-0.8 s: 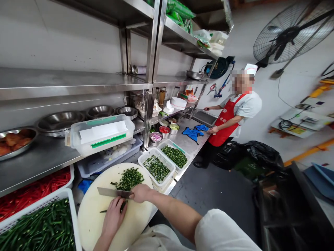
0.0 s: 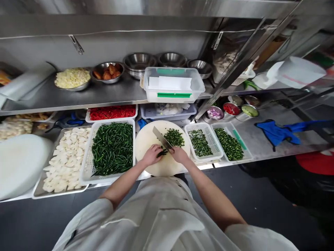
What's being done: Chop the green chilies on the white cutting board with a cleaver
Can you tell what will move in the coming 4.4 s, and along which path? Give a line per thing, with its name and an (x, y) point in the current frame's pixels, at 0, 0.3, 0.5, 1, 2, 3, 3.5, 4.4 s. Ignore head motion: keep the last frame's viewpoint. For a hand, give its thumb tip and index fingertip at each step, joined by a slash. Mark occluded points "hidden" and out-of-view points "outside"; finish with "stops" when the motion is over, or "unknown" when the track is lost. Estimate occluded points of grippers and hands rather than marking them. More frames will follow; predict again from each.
steel cleaver with black handle: (165, 142) (163, 141) (161, 142) (159, 144) (157, 148) (164, 172) (169, 156) (180, 153)
left hand: (162, 156)/(163, 151) (164, 155)/(164, 154) (163, 156)/(164, 155) (161, 157)/(162, 157) (160, 161)/(159, 160) (158, 134)/(161, 133) (151, 137)/(153, 135) (158, 146)/(159, 145)

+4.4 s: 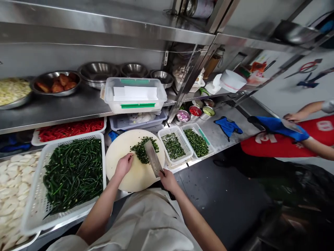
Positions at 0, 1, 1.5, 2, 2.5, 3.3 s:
steel cleaver with black handle: (154, 160) (164, 153) (166, 151) (169, 149) (172, 147) (158, 152)
pile of chopped green chilies: (144, 149) (146, 149) (150, 149) (179, 136) hidden hidden
small heap of chopped green chili bits: hidden hidden (149, 148) (149, 148) (149, 148) (142, 153)
left hand: (132, 157)/(134, 156) (156, 157)/(154, 145) (155, 148)/(153, 141) (180, 134)/(179, 129) (160, 158)/(156, 150) (148, 158)/(141, 145)
right hand: (159, 171)/(158, 176) (167, 166)/(168, 169) unknown

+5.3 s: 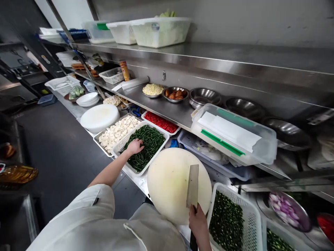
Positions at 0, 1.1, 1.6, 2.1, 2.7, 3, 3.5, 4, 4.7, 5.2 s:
steel cleaver with black handle: (193, 191) (217, 209) outside outside (181, 210) (177, 194) (180, 185) (206, 187) (197, 182) (200, 181)
bunch of whole green chilies: hidden (140, 139) (175, 161) (180, 172) (179, 170) (176, 173) (174, 171) (176, 170) (178, 173) (180, 173)
left hand: (144, 146)/(143, 143) (143, 141)/(143, 137) (177, 162)/(182, 159) (180, 175)/(190, 172) (177, 174)/(181, 160) (173, 178)/(177, 165) (167, 167)/(172, 164) (172, 164)/(174, 160) (183, 187)/(187, 171) (185, 182)/(188, 171)
right hand: (188, 200)/(188, 203) (219, 221)/(213, 230) outside outside (196, 233)/(198, 237) (192, 201)/(192, 200) (194, 186)/(195, 187) (214, 195)/(216, 198) (204, 205)/(202, 198) (202, 197)/(201, 196)

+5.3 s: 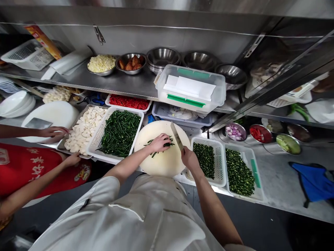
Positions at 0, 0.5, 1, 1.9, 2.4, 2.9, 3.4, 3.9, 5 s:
steel cleaver with black handle: (178, 139) (169, 134) (169, 134) (166, 134) (164, 136) (164, 134) (162, 131) (173, 138) (165, 136)
left hand: (169, 148)/(171, 144) (168, 148)/(171, 145) (167, 148)/(171, 145) (166, 148)/(168, 146) (163, 149)/(166, 146) (162, 153)/(165, 149) (163, 148)/(164, 144) (168, 148)/(167, 137) (164, 152)/(166, 149)
right hand: (182, 150)/(181, 149) (176, 145)/(177, 145) (174, 145)/(175, 145) (170, 145)/(171, 146) (168, 145)/(170, 147) (168, 144)/(169, 146) (167, 143)/(167, 145) (178, 149)/(178, 150) (170, 148)/(171, 149)

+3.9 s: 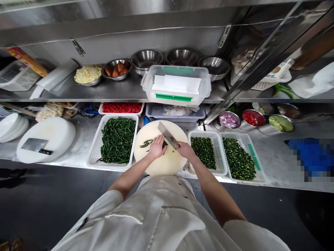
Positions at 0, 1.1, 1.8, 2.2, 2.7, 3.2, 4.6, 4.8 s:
steel cleaver with black handle: (170, 137) (162, 135) (161, 133) (160, 134) (159, 134) (157, 137) (170, 139) (166, 138)
left hand: (166, 147)/(164, 136) (163, 151)/(165, 148) (162, 151)/(164, 147) (162, 150)/(164, 146) (160, 150)/(162, 147) (159, 152)/(161, 149) (167, 146)/(167, 143) (168, 153)/(168, 147)
right hand: (176, 146)/(177, 147) (168, 146)/(170, 147) (166, 141)/(169, 143) (166, 145)/(168, 146) (164, 145)/(167, 146) (163, 148)/(165, 150) (177, 148)/(176, 151) (174, 147)/(173, 148)

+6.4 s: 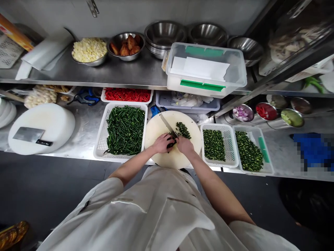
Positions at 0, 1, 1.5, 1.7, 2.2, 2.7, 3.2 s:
steel cleaver with black handle: (170, 128) (167, 131) (166, 134) (165, 132) (161, 133) (163, 134) (167, 133)
bunch of whole green chilies: (169, 143) (167, 144) (165, 148) (165, 147) (162, 147) (162, 147) (167, 146)
left hand: (172, 149)/(174, 144) (170, 149)/(172, 146) (169, 150)/(171, 147) (168, 150)/(170, 147) (166, 152)/(167, 150) (165, 149)/(167, 148) (171, 149)/(171, 147)
right hand: (177, 139)/(178, 141) (175, 143)/(176, 144) (172, 144)/(173, 146) (171, 144)/(173, 146) (169, 145)/(171, 147) (171, 143)/(172, 145) (174, 144)/(175, 146)

